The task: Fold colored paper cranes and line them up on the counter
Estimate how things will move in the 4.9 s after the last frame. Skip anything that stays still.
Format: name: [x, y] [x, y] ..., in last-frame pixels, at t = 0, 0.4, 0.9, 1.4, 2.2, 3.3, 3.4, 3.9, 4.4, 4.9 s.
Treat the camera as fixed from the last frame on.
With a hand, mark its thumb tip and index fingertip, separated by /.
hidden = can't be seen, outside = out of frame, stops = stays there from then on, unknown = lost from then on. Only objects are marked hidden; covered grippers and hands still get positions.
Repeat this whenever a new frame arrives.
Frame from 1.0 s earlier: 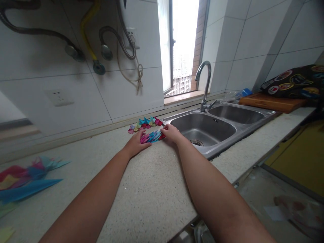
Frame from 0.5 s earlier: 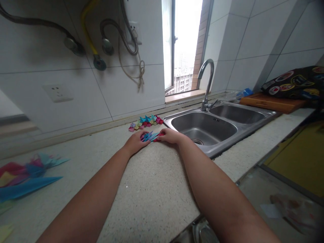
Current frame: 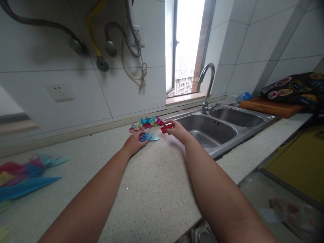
pale blue paper crane: [153, 138] [153, 138] [153, 138] [153, 138] [151, 137] [158, 135] [157, 135] [161, 131] stops
right hand: [166, 131]/[165, 124] [168, 124]/[169, 121] [167, 133]/[167, 131] [166, 130]/[171, 127] [154, 135]/[156, 136] [156, 140]/[160, 134] [158, 140]/[161, 133] [163, 136]/[165, 132] [155, 137]/[158, 138] [148, 135]/[151, 133]

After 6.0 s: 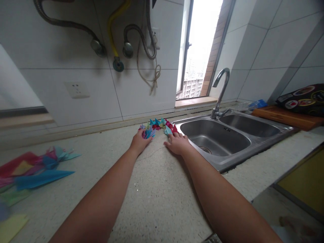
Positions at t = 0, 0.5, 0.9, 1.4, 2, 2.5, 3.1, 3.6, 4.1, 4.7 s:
lavender paper crane: [152, 133] [154, 134] [158, 132] [167, 129] [142, 144] [117, 157] [148, 134] [159, 136] [158, 133] [158, 130]
turquoise paper crane: [148, 134] [149, 134] [152, 133] [153, 138] [129, 157] stops
light pink paper crane: [145, 134] [146, 134] [146, 136] [148, 138] [123, 160] [122, 160] [122, 160] [123, 158] [123, 155] [120, 159]
magenta paper crane: [143, 135] [144, 135] [147, 134] [146, 139] [119, 163] [117, 163] [116, 164] [117, 163] [117, 163] [112, 163]
left hand: [153, 138]/[148, 132] [153, 138]/[149, 131] [158, 138]/[154, 130] [156, 142]/[155, 134] [131, 160]/[127, 148] [127, 161]/[126, 155] [128, 160]/[123, 151] [125, 160]/[125, 155] [124, 161]/[126, 156] [115, 157]/[114, 150]
right hand: [164, 142]/[169, 135] [161, 142]/[167, 133] [159, 135]/[161, 134] [168, 127]/[169, 129] [145, 141]/[147, 144] [130, 155]/[133, 156] [153, 136]/[155, 135] [164, 136]/[166, 135] [155, 144]/[158, 140] [155, 142]/[157, 138]

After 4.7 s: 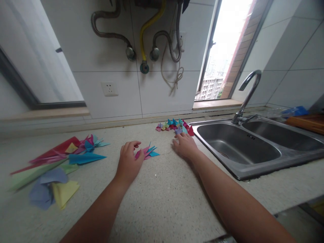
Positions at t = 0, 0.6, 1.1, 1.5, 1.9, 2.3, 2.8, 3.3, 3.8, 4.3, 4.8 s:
turquoise paper crane: [153, 153] [155, 151] [159, 153] [163, 143] [156, 151] [153, 149] [156, 149] [157, 140] [175, 139] [174, 137] [174, 134]
left hand: [142, 150]/[141, 144] [148, 162]/[149, 155] [148, 163]/[149, 153] [145, 159]/[141, 150] [158, 159]/[157, 153] [154, 153]/[155, 155] [158, 158]/[156, 154] [157, 156]/[153, 149] [153, 155]/[155, 155] [153, 156]/[156, 157] [153, 156]/[156, 157]
right hand: [174, 141]/[176, 138] [156, 154]/[156, 153] [158, 149]/[160, 151] [167, 139]/[165, 139] [161, 148]/[159, 148] [155, 154]/[154, 150] [159, 149]/[157, 150] [160, 147]/[163, 145] [177, 143]/[177, 143] [169, 150]/[171, 147] [167, 146]/[172, 142]

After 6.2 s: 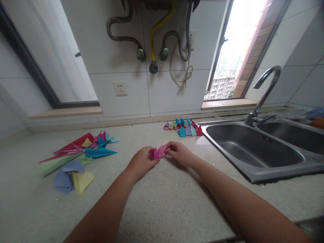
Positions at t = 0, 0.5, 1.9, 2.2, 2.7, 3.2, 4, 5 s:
light pink paper crane: [161, 152] [174, 146] [176, 135] [178, 133] stops
magenta paper crane: [153, 154] [148, 150] [166, 137] [170, 132] stops
left hand: [159, 160]/[157, 154] [153, 154]/[148, 148] [169, 150]/[168, 142] [174, 145]/[171, 137] [173, 144]/[173, 137] [174, 144]/[174, 137] [168, 127]/[166, 122] [170, 130]/[171, 125]
right hand: [165, 151]/[165, 151] [177, 141]/[174, 138] [174, 147]/[174, 141] [175, 145]/[176, 140] stops

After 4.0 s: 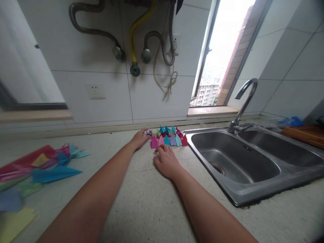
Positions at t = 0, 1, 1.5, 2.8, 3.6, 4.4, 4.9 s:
left hand: [151, 136]/[149, 129] [153, 139]/[154, 133] [153, 137]/[154, 132] [153, 136]/[154, 134] [152, 136]/[152, 132] stops

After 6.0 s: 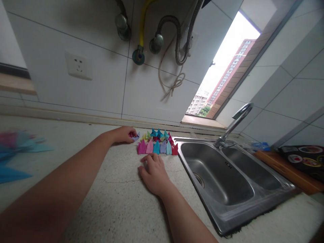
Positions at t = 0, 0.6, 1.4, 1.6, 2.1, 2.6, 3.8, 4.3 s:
small pink paper crane: [132, 134] [132, 136] [135, 138] [132, 139] [129, 140] [130, 141] [140, 137] [140, 136]
left hand: [133, 141]/[136, 138] [131, 138]/[136, 137] [135, 144]/[137, 139] [128, 146]/[137, 133] [125, 138]/[130, 137] [128, 139]/[127, 137] [141, 139]/[135, 139] [139, 138]/[138, 134]

